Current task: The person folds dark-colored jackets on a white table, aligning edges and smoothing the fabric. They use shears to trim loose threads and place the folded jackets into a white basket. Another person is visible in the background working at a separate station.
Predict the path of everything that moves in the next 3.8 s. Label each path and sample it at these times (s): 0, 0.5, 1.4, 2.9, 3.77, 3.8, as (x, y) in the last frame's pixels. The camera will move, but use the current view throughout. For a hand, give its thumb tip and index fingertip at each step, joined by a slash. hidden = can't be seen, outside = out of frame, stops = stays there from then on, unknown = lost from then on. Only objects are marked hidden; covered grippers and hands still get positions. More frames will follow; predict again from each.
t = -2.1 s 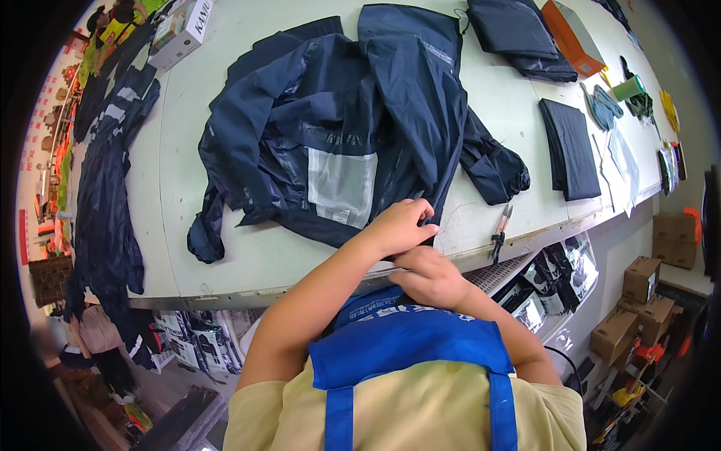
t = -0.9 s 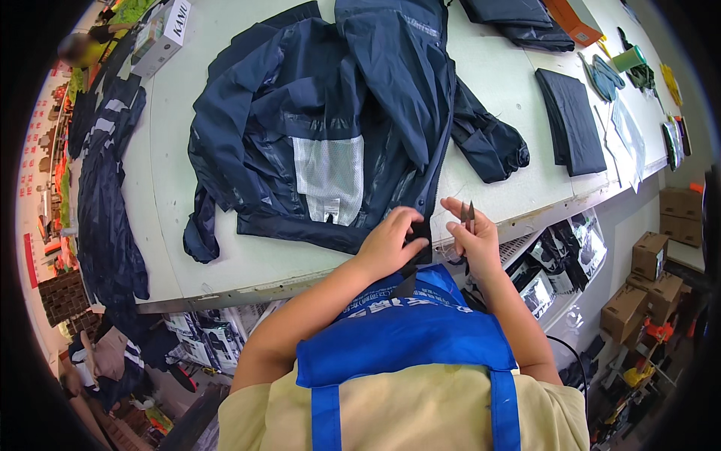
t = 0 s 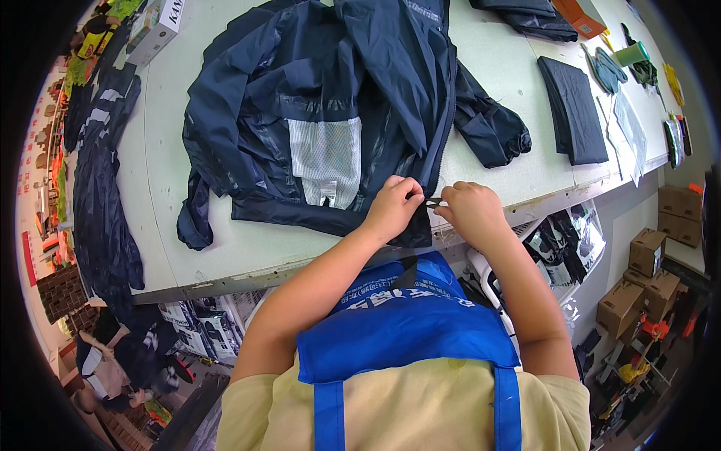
thread snips with black cord: (437, 203) (433, 201) (542, 153) (493, 180) (491, 228) (491, 228)
left hand: (420, 197)/(417, 196) (423, 201)/(420, 198) (448, 283)/(446, 274) (456, 208)/(468, 159) (453, 240)/(456, 210) (453, 241)/(457, 212)
right hand: (440, 211)/(451, 203) (434, 211)/(445, 203) (529, 148)/(534, 147) (476, 199)/(466, 179) (489, 243)/(497, 214) (487, 244)/(496, 215)

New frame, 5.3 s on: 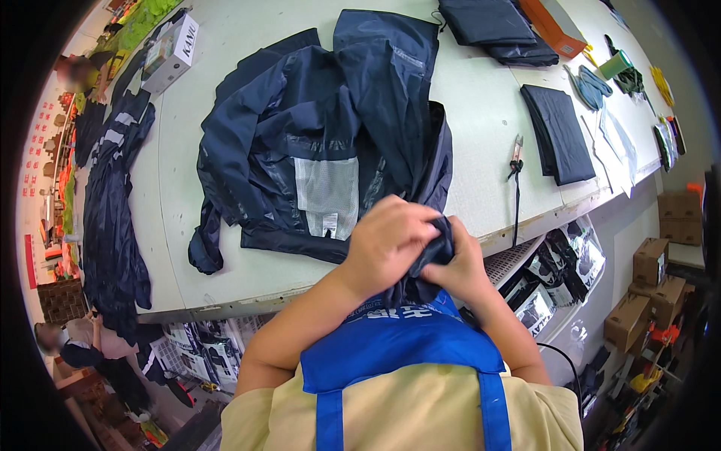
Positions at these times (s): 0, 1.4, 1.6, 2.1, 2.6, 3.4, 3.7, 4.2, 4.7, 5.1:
navy jacket with white mesh patch: (332, 144) (326, 142) (322, 137) (325, 135) (317, 146) (320, 146) (312, 146) (336, 137) (332, 137) (330, 137)
thread snips with black cord: (517, 151) (517, 151) (517, 151) (517, 151) (517, 151) (517, 151) (517, 151) (521, 152) (489, 130) (373, 218)
left hand: (429, 235)/(428, 234) (414, 272)/(430, 254) (288, 237)/(272, 212) (279, 272)/(245, 258) (263, 271)/(267, 259) (217, 277)/(223, 219) (222, 277)/(227, 240) (276, 233)/(289, 219) (307, 201)/(319, 186) (315, 214)/(316, 196)
right hand: (417, 268)/(433, 220) (471, 192)/(471, 180) (522, 96)/(512, 76) (306, 253)/(301, 227) (302, 255)/(283, 235) (325, 205)/(295, 215) (301, 215)/(277, 225) (508, 140)/(524, 132) (490, 133)/(480, 136) (342, 221)/(341, 202)

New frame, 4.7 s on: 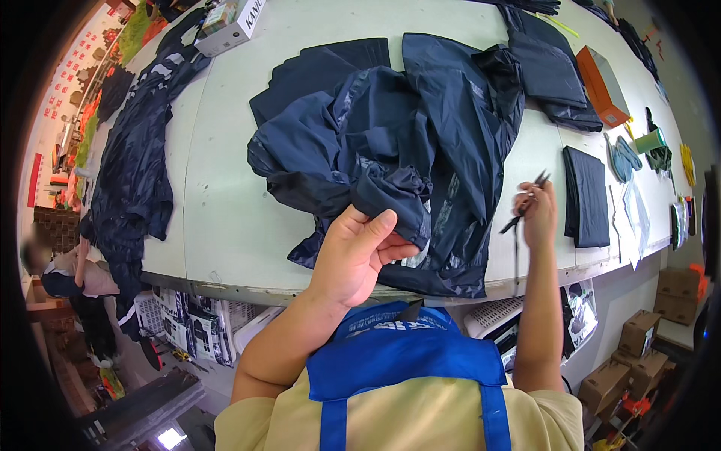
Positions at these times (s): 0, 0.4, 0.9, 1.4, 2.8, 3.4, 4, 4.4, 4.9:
navy jacket with white mesh patch: (394, 152) (387, 154) (374, 161) (380, 164) (384, 167) (365, 179) (349, 181) (344, 178) (399, 192)
thread snips with black cord: (537, 186) (443, 246) (447, 243) (430, 244) hidden (549, 223) stops
left hand: (388, 214)/(399, 203) (391, 229)/(394, 211) (376, 230)/(383, 213) (378, 236)/(383, 216) (367, 244)/(373, 220) (320, 246)/(341, 223) (349, 328)/(352, 326) (235, 280)/(225, 269) (204, 274)/(202, 268)
right hand: (537, 189)/(528, 189) (409, 241)/(417, 223) (437, 252)/(439, 214) (418, 264)/(428, 226) (532, 198)/(549, 188) (424, 296)/(434, 290) (353, 219)/(353, 220) (319, 272)/(320, 246) (442, 294)/(435, 277)

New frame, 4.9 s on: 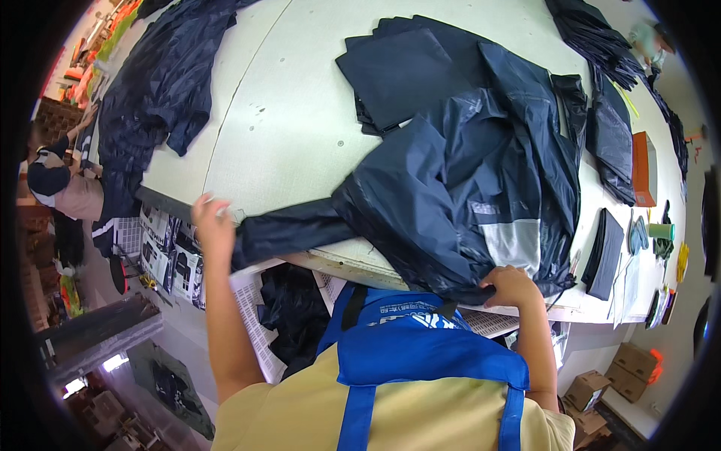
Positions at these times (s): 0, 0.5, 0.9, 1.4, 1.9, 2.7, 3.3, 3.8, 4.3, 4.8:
navy jacket with white mesh patch: (473, 192) (479, 193) (492, 197) (484, 198) (493, 205) (553, 211) (564, 215) (572, 208) (573, 208) (568, 214)
thread snips with black cord: (575, 263) (575, 263) (575, 263) (575, 263) (575, 263) (575, 263) (597, 259) (576, 246) (584, 252) (579, 270)
left hand: (226, 212)/(226, 204) (422, 257)/(428, 240) (436, 249)/(444, 226) (389, 163)/(398, 135) (423, 206)/(446, 193) (498, 248)/(515, 244) (522, 264)/(520, 253) (535, 268)/(530, 250) (534, 260)/(548, 238) (537, 264)/(545, 254)
right hand: (485, 298)/(481, 281) (447, 243)/(448, 227) (480, 248)/(481, 236) (473, 328)/(468, 318) (494, 258)/(502, 234) (567, 229)/(569, 215) (599, 258)/(598, 258) (551, 260)/(563, 262) (560, 269)/(566, 275) (549, 273)/(557, 278)

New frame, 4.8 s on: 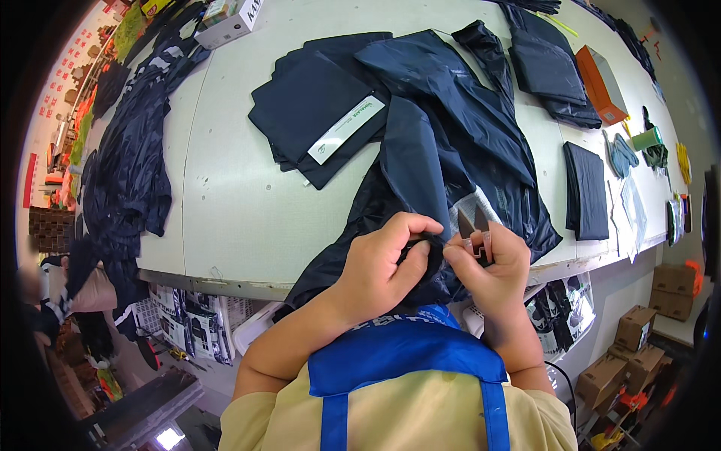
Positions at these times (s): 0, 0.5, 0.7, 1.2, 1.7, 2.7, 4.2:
navy jacket with white mesh patch: (445, 175) (444, 177) (445, 177) (451, 176) (419, 185) (398, 190) (385, 151)
thread snips with black cord: (475, 233) (521, 203) (468, 239) (454, 252) (571, 172) (565, 203) hidden
left hand: (421, 243)/(432, 229) (422, 243)/(429, 240) (422, 242)/(430, 240) (427, 251)/(432, 243) (241, 203)/(237, 194) (311, 250)/(286, 227) (228, 310)/(222, 315)
right hand: (443, 248)/(461, 249) (518, 212)/(493, 202) (471, 248)/(467, 222) (454, 265)/(455, 241) (567, 175)/(567, 180) (359, 246)/(361, 239) (483, 68)/(485, 63)

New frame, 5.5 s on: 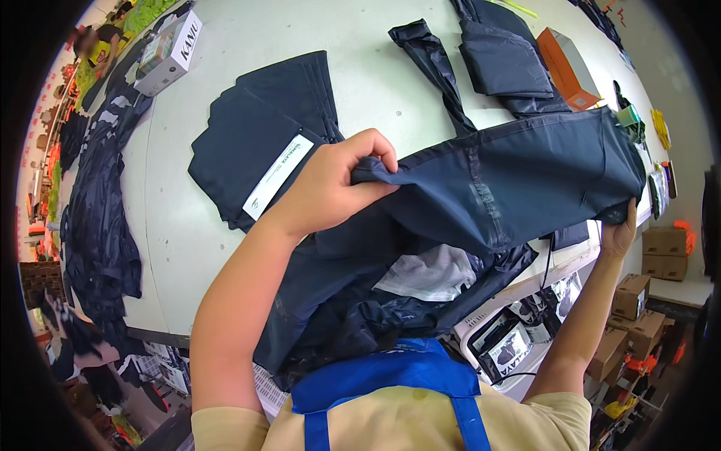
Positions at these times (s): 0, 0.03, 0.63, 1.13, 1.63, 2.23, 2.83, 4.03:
navy jacket with white mesh patch: (434, 231) (434, 232) (408, 241) (408, 270) (421, 272) (381, 246) (334, 286) (262, 323)
left hand: (390, 192)/(385, 176) (385, 193)/(383, 177) (278, 245)/(287, 178) (361, 358)/(373, 305) (358, 297)/(387, 240) (235, 236)/(245, 216) (198, 240)/(199, 226) (284, 364)/(252, 305)
right hand: (633, 200)/(628, 185) (634, 199)/(628, 184) (643, 196)/(641, 176) (616, 207)/(609, 186) (687, 170)/(679, 149) (694, 158)/(685, 140) unknown

